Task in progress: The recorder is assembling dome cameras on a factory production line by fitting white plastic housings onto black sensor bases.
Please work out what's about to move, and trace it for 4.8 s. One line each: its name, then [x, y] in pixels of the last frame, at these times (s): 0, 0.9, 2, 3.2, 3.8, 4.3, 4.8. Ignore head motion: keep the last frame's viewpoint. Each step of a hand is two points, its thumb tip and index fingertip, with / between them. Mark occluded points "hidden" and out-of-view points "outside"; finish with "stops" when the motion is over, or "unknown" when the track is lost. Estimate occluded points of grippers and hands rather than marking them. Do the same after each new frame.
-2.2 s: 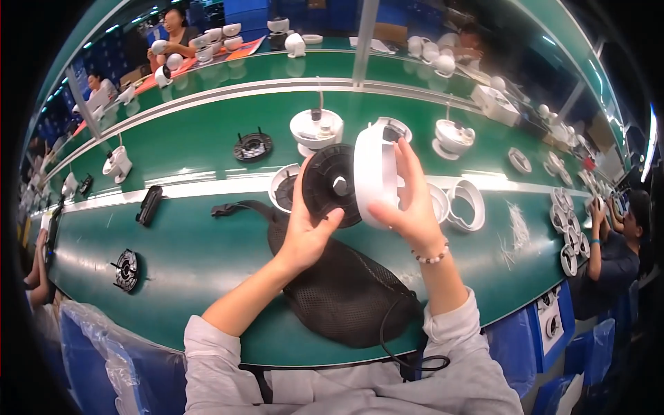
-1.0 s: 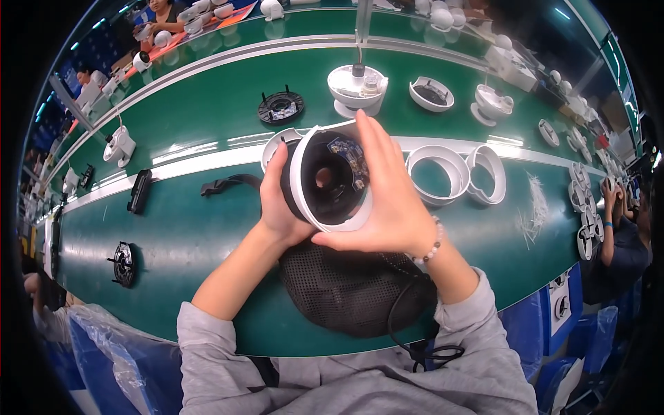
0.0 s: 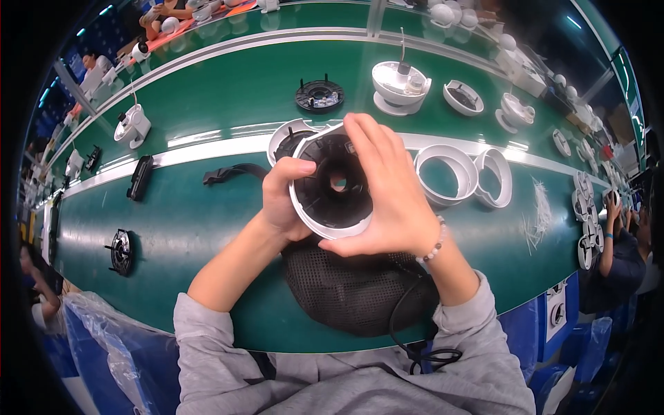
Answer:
white plastic housing ring: [332, 182] [292, 156] [209, 98] hidden [147, 124] stops
black round sensor base: [334, 184] [292, 154] [209, 97] hidden [149, 124] stops
white plastic housing ring: [445, 172] [445, 172] [445, 172] [241, 229] [256, 205] [246, 124] [155, 189]
black round sensor base: [319, 96] [319, 96] [319, 96] [199, 91] [108, 147] [134, 158] [129, 203]
left hand: [311, 159]/[352, 146] [253, 132]/[301, 128] [192, 93]/[204, 103] [197, 87]/[203, 75] [107, 150]/[110, 131] [136, 176]/[127, 138] [102, 196]/[141, 166]
right hand: [340, 235]/[358, 120] [357, 125]/[335, 155] [352, 219]/[363, 185] [248, 275]/[242, 271] [246, 264]/[229, 180] [164, 175]/[206, 112] [136, 242]/[129, 143]

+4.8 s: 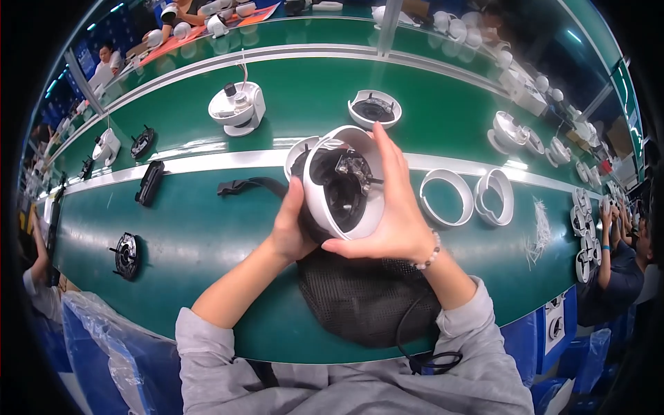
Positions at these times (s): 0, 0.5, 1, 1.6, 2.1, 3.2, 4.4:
white plastic housing ring: [345, 183] [325, 192] [289, 196] [269, 186] [287, 197] [261, 145] [222, 121]
black round sensor base: [334, 191] [317, 198] [294, 198] [275, 189] [292, 179] [261, 144] [223, 122]
white housing with black base fitted: [301, 158] [301, 158] [301, 158] [301, 158] [301, 158] hidden [270, 148]
left hand: [294, 173]/[341, 153] [276, 157]/[331, 156] [250, 158]/[306, 155] [229, 156]/[289, 148] [262, 242]/[285, 127] [218, 123]/[237, 132] [256, 146]/[261, 157]
right hand: [339, 239]/[386, 124] [315, 249]/[352, 136] [282, 258]/[319, 141] [259, 244]/[305, 133] [260, 263]/[335, 143] [397, 122]/[368, 125] [287, 136]/[305, 136]

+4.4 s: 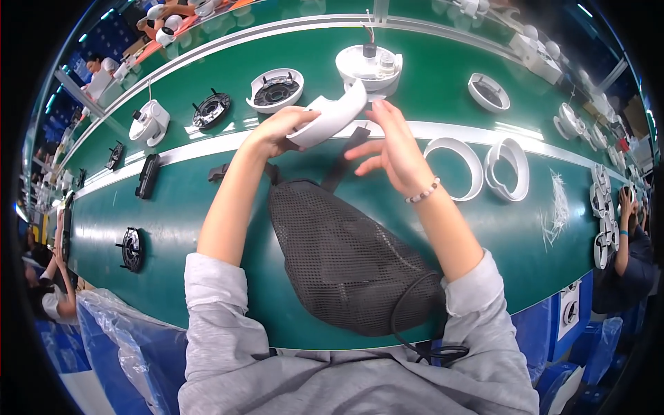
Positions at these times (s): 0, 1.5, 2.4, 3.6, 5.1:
white housing with black base fitted: [330, 116] [239, 159] [269, 150] [147, 180] [139, 172]
left hand: [320, 113]/[322, 125] [236, 186]/[230, 130] [169, 118]/[219, 102] [115, 171]/[174, 135] [114, 163]/[140, 147]
right hand: [376, 102]/[378, 103] [272, 162]/[304, 115] [301, 73]/[293, 92] [147, 223]/[143, 119] [124, 165]/[147, 127]

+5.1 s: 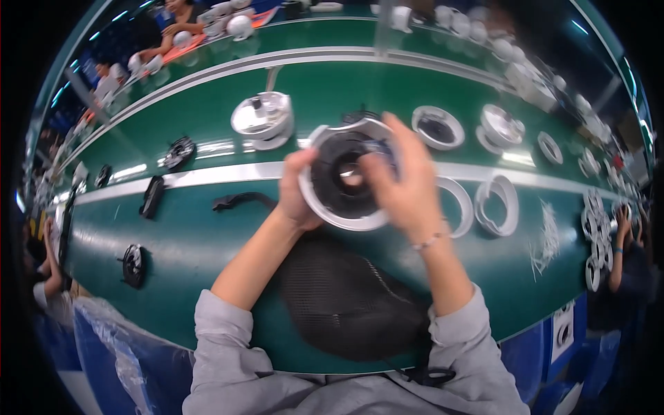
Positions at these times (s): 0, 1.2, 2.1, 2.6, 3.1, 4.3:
white housing with black base fitted: [351, 174] [278, 125] stops
white plastic housing ring: [452, 207] [414, 207] [401, 227] [355, 138] [290, 161] [252, 178]
black round sensor base: [361, 118] [361, 118] [385, 133] [326, 150] [290, 169] [261, 182]
left hand: [322, 149]/[364, 143] [208, 128]/[196, 136] [374, 122]/[375, 121] [310, 175]/[309, 147] [244, 150]/[298, 142] [222, 144]/[282, 146]
right hand: [368, 160]/[396, 126] [400, 239]/[404, 234] [393, 263]/[404, 200] [332, 166]/[386, 114] [283, 205]/[335, 127] [238, 220]/[287, 130]

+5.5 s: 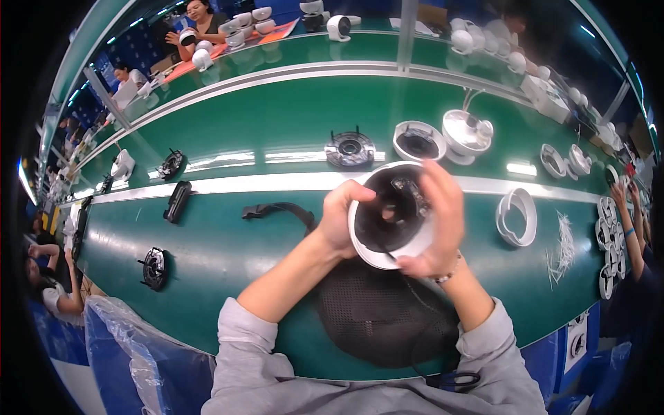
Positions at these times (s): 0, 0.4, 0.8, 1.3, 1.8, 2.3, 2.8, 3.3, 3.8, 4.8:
white plastic housing ring: [394, 215] [372, 208] [385, 174] [285, 137] [259, 133] stops
black round sensor base: [392, 211] [360, 202] [374, 172] [285, 143] stops
white plastic housing ring: [517, 216] [517, 216] [517, 216] [517, 216] [485, 217] [407, 201] [387, 216] [384, 201] [344, 174] [289, 209]
black round sensor base: [350, 149] [350, 149] [350, 149] [350, 149] [350, 149] [343, 152] [227, 160] [219, 166] [253, 187] [216, 211]
left hand: [362, 191]/[396, 186] [339, 202]/[372, 170] [368, 219]/[365, 188] [260, 142]/[275, 151] [261, 123]/[245, 122] [342, 144]/[339, 144] [251, 156]/[256, 149] [255, 166]/[256, 152] [287, 216]/[292, 167] [244, 168]/[294, 172]
right hand: [382, 248]/[422, 167] [430, 174]/[401, 176] [445, 153]/[402, 149] [453, 153]/[469, 138] [492, 185]/[493, 179] [405, 190]/[404, 180] [363, 273]/[349, 195] [345, 241]/[351, 165] [295, 232]/[329, 123] [276, 260]/[292, 159]

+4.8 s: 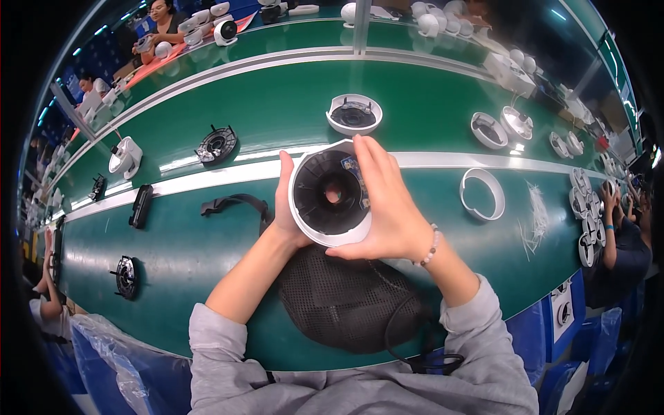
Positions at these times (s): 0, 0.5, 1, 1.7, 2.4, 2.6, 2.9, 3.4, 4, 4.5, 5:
white plastic housing ring: [332, 194] [323, 197] [356, 145] [377, 131] stops
black round sensor base: [332, 193] [324, 194] [356, 147] [378, 133] stops
white plastic housing ring: [482, 194] [482, 194] [482, 194] [479, 187] [346, 150] [327, 166] [342, 163] [310, 174] [325, 166] [292, 194] [291, 203]
black round sensor base: [217, 145] [217, 145] [217, 145] [268, 137] [315, 165] [310, 175] [308, 186] [309, 180] [289, 196] [293, 196] [295, 202]
left hand: [282, 151]/[345, 153] [294, 161]/[336, 158] [281, 123]/[310, 119] [263, 120]/[261, 108] [312, 183]/[310, 155] [282, 190]/[328, 165] [269, 155]/[325, 151] [247, 166]/[319, 162] [239, 164]/[308, 159] [240, 171]/[301, 167] [249, 172]/[305, 169]
right hand: [339, 248]/[361, 137] [326, 247]/[362, 146] [426, 174]/[451, 120] [482, 220]/[476, 161] [337, 179]/[363, 108] [325, 211]/[343, 116] [354, 208]/[357, 105] [294, 222]/[337, 128] [316, 215]/[342, 119] [285, 240]/[323, 144] [285, 250]/[320, 150]

